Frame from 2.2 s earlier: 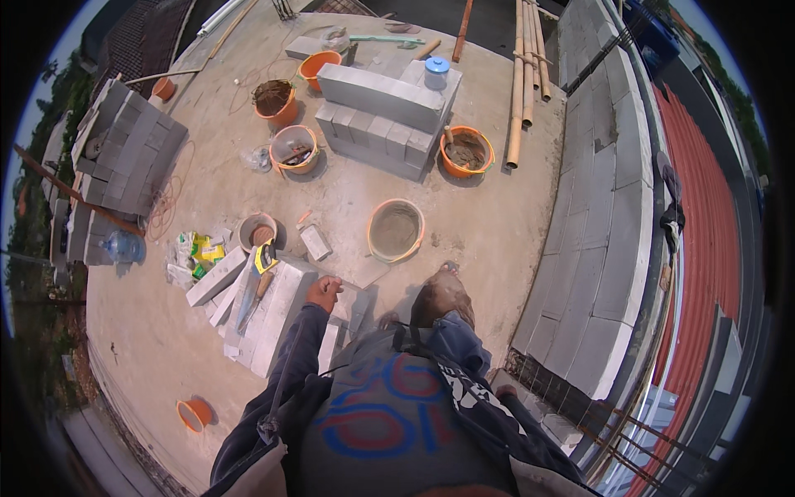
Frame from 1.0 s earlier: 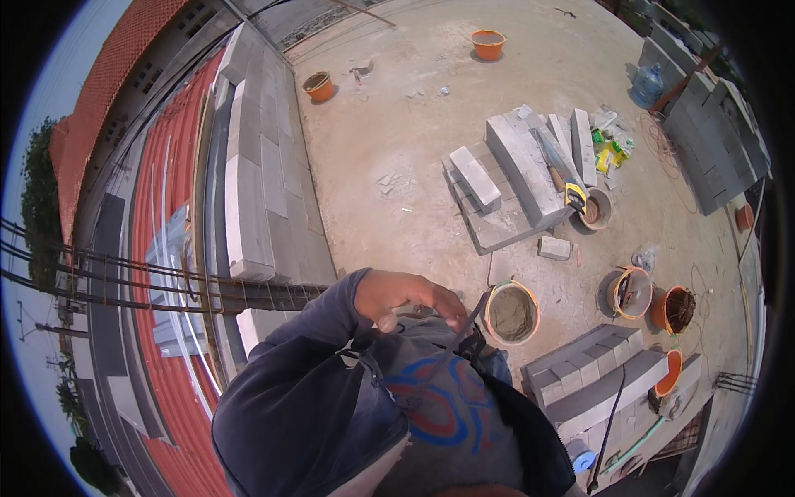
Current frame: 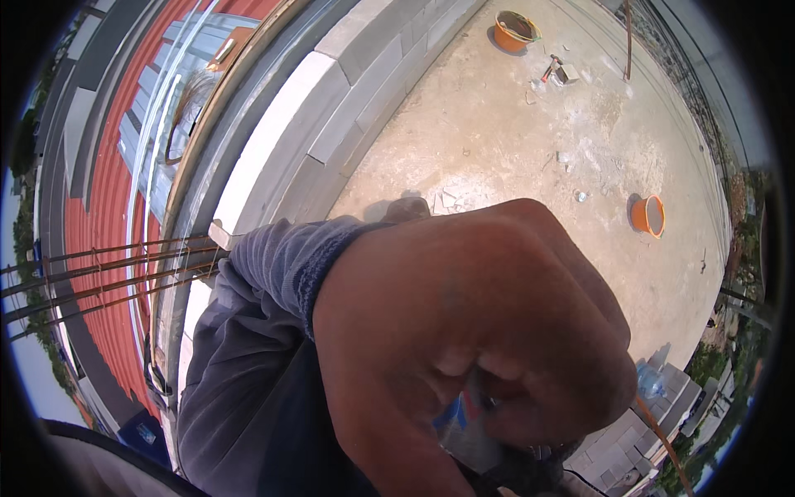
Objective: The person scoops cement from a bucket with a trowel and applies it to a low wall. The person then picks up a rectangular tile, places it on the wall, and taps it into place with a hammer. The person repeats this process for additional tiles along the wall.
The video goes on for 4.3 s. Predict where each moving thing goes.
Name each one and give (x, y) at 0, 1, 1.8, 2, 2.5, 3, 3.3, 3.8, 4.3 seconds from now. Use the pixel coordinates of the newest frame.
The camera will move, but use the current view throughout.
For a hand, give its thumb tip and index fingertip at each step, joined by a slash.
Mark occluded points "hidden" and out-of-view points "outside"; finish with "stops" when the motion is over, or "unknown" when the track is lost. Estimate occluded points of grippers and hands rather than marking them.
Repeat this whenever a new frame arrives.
hammer with orange and black handle: (549, 70) (549, 70) (550, 63) (557, 50) outside outside outside outside hidden
right hand: (537, 314)/(541, 312) (552, 160)/(555, 163) (544, 79)/(546, 86) (552, 71)/(555, 76) outside outside outside outside unknown

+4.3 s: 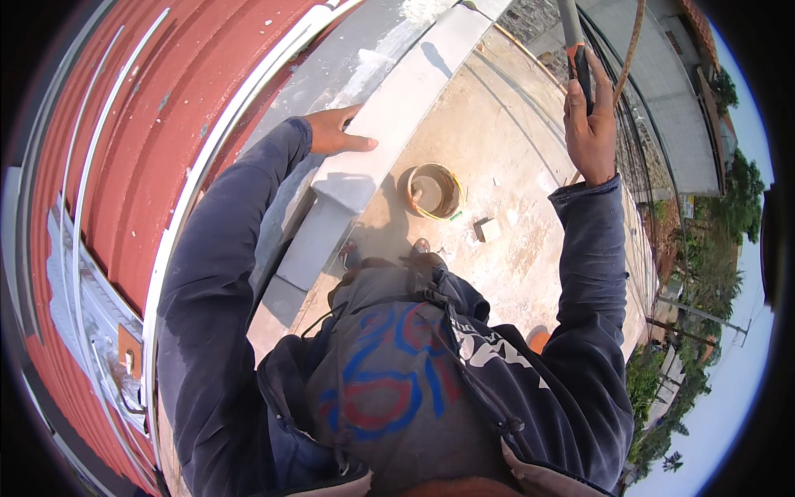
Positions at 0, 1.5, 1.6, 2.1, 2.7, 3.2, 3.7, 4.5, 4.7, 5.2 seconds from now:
hammer with orange and black handle: (573, 35) (423, 5) (428, 5) outside (498, 47) (444, 218) (339, 286) (379, 277) (439, 259) (431, 149)
left hand: (376, 147)/(364, 107) (428, 82)/(411, 51) (430, 84)/(414, 56) (431, 83)/(412, 50) (424, 82)/(401, 52) (354, 162)/(305, 135) (360, 162)/(313, 131) (354, 161)/(328, 116) (207, 206)/(196, 147) (346, 389)/(305, 352)
right hand: (573, 86)/(583, 57) outside outside outside (515, 85)/(523, 74) (454, 242)/(454, 240) (370, 290)/(372, 274) (404, 298)/(416, 291) (441, 285)/(446, 283) (423, 153)/(439, 134)

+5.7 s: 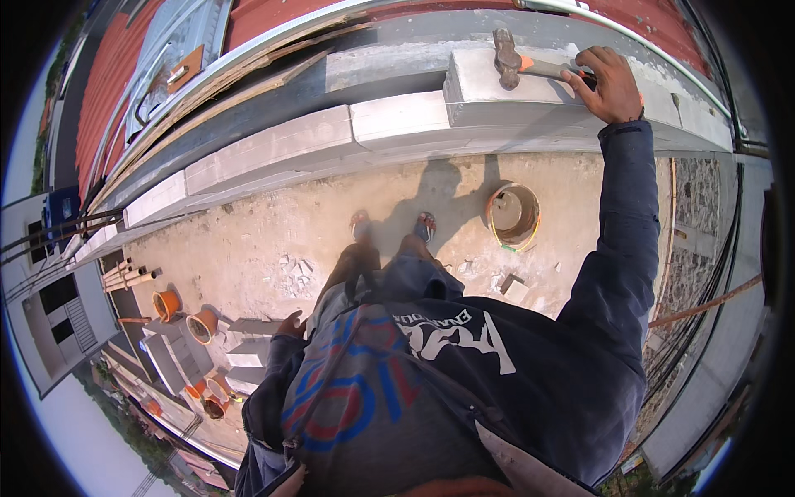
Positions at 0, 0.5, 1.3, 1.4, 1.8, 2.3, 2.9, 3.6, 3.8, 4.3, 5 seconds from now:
orange mortar bucket with yellow handle: (512, 214) (512, 214) (513, 212) (520, 209) (506, 225) (376, 272) (272, 344) (293, 308) (314, 285) (362, 218) (358, 241)
trowel with wooden handle: (501, 201) (501, 201) (501, 201) (501, 201) (501, 201) (501, 201) (332, 229) (387, 211) (393, 215) (429, 184) (437, 117)
left hand: (309, 321)/(299, 310) (335, 276)/(328, 278) (406, 278)/(401, 276) (424, 266)/(420, 265) (433, 232)/(432, 243) (362, 274)/(355, 265) (273, 341)/(267, 338) (288, 304)/(282, 298) (300, 283)/(292, 276) (331, 234)/(324, 232) (332, 274)/(325, 268)
right hand: (568, 70)/(582, 61) (460, 293)/(464, 287) (501, 234)/(500, 237) (517, 228)/(512, 228) (511, 242)/(504, 244) (412, 304)/(413, 315) (290, 288)/(279, 280) (351, 268)/(354, 251) (366, 265)/(374, 252) (444, 216)/(447, 221) (458, 155)/(458, 138)

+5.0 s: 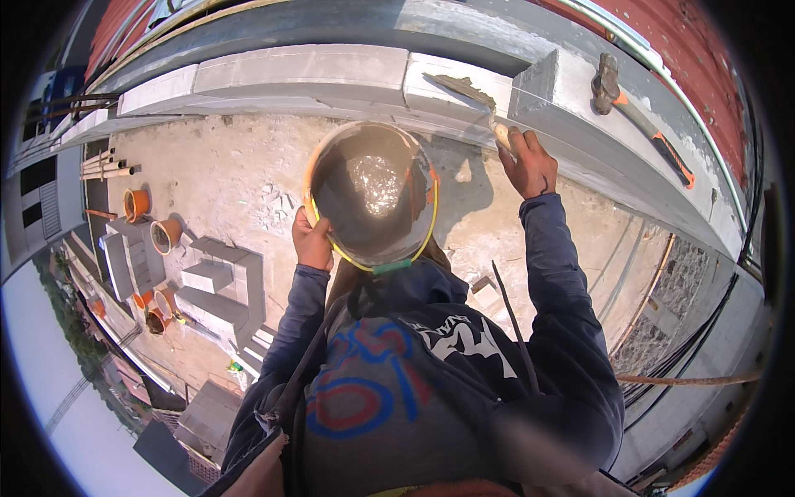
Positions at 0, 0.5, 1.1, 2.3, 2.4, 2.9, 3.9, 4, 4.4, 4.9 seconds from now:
orange mortar bucket with yellow handle: (371, 196) (339, 213) (366, 203) (259, 233) (254, 232) (274, 207) (263, 258) (261, 248) (241, 214) (195, 201)
trowel with wooden handle: (478, 102) (422, 90) (494, 141) (356, 216) (354, 224) (479, 79) (382, 57) (375, 61) (376, 177) (339, 174)
left hand: (325, 221)/(320, 212) (303, 239)/(295, 236) (322, 219)/(317, 214) (242, 217)/(239, 209) (228, 224)/(226, 216) (245, 234)/(239, 236) (242, 290)/(238, 292) (238, 277)/(233, 279) (223, 225)/(217, 225) (180, 198)/(175, 198)
right hand: (503, 148)/(511, 132) (452, 136)/(450, 114) (507, 191)/(514, 175) (301, 268)/(296, 256) (299, 269)/(289, 260) (462, 138)/(448, 123) (374, 107)/(371, 80) (363, 117)/(359, 93) (310, 207)/(300, 184) (255, 227)/(252, 205)

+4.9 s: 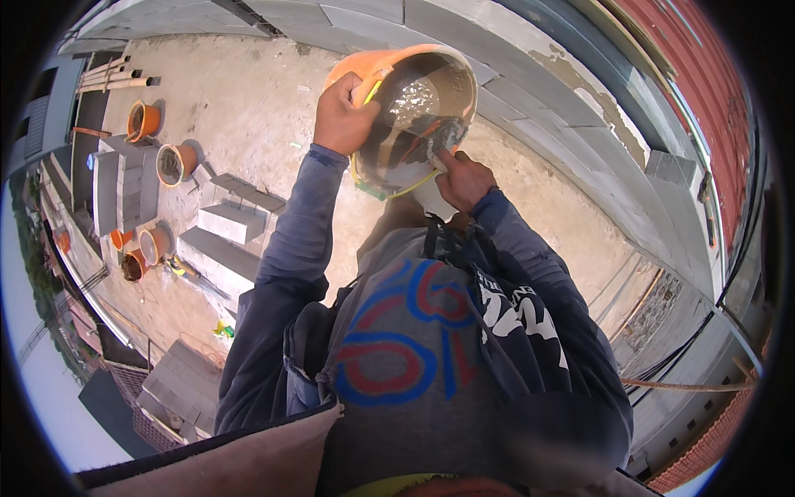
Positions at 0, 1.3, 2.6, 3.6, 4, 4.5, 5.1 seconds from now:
orange mortar bucket with yellow handle: (407, 118) (447, 134) (414, 136) (593, 187) (587, 183) (584, 173) (552, 170)
trowel with wooden handle: (431, 147) (569, 61) (611, 153) (572, 204) (561, 198) (585, 195) (645, 189)
left hand: (372, 103)/(365, 99) (404, 144)/(398, 142) (375, 129)/(375, 122) (579, 169)/(582, 165) (580, 166)/(579, 160) (566, 147)/(570, 140) (531, 154)/(532, 149)
right hand: (444, 180)/(441, 153) (591, 97)/(586, 80) (600, 178)/(612, 170) (574, 231)/(574, 219) (556, 217)/(555, 206) (582, 233)/(584, 220) (640, 219)/(637, 211)

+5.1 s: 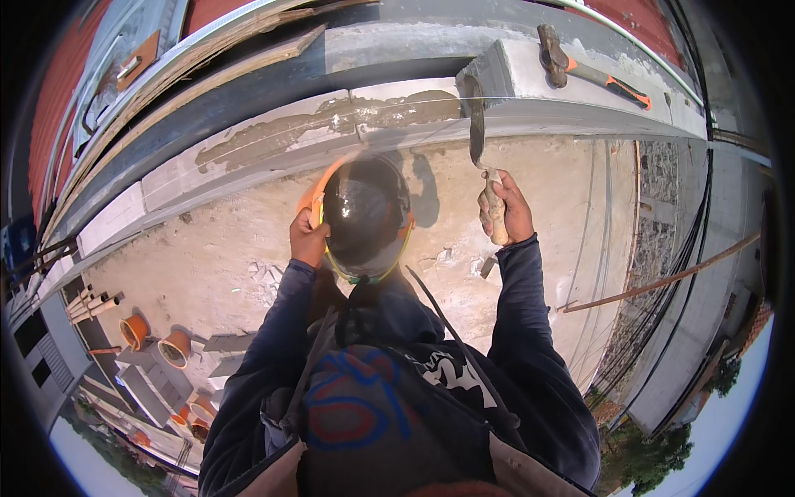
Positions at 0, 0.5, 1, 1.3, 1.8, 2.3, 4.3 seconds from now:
orange mortar bucket with yellow handle: (361, 217) (335, 219) (317, 214) (311, 218) (304, 228) (301, 231) (346, 257)
trowel with wooden handle: (478, 139) (559, 72) (547, 73) (572, 28) (547, 53) (512, 73) (365, 234)
left hand: (328, 227)/(319, 226) (323, 229)/(317, 228) (318, 227)/(314, 228) (312, 232)/(309, 233) (305, 237)/(301, 241) (306, 241)/(301, 243) (319, 399)/(323, 398)
right hand: (496, 183)/(487, 175) (612, 154)/(609, 118) (627, 81)/(589, 66) (658, 78)/(626, 44) (598, 39)/(595, 33) (583, 56)/(565, 45) (372, 254)/(375, 244)

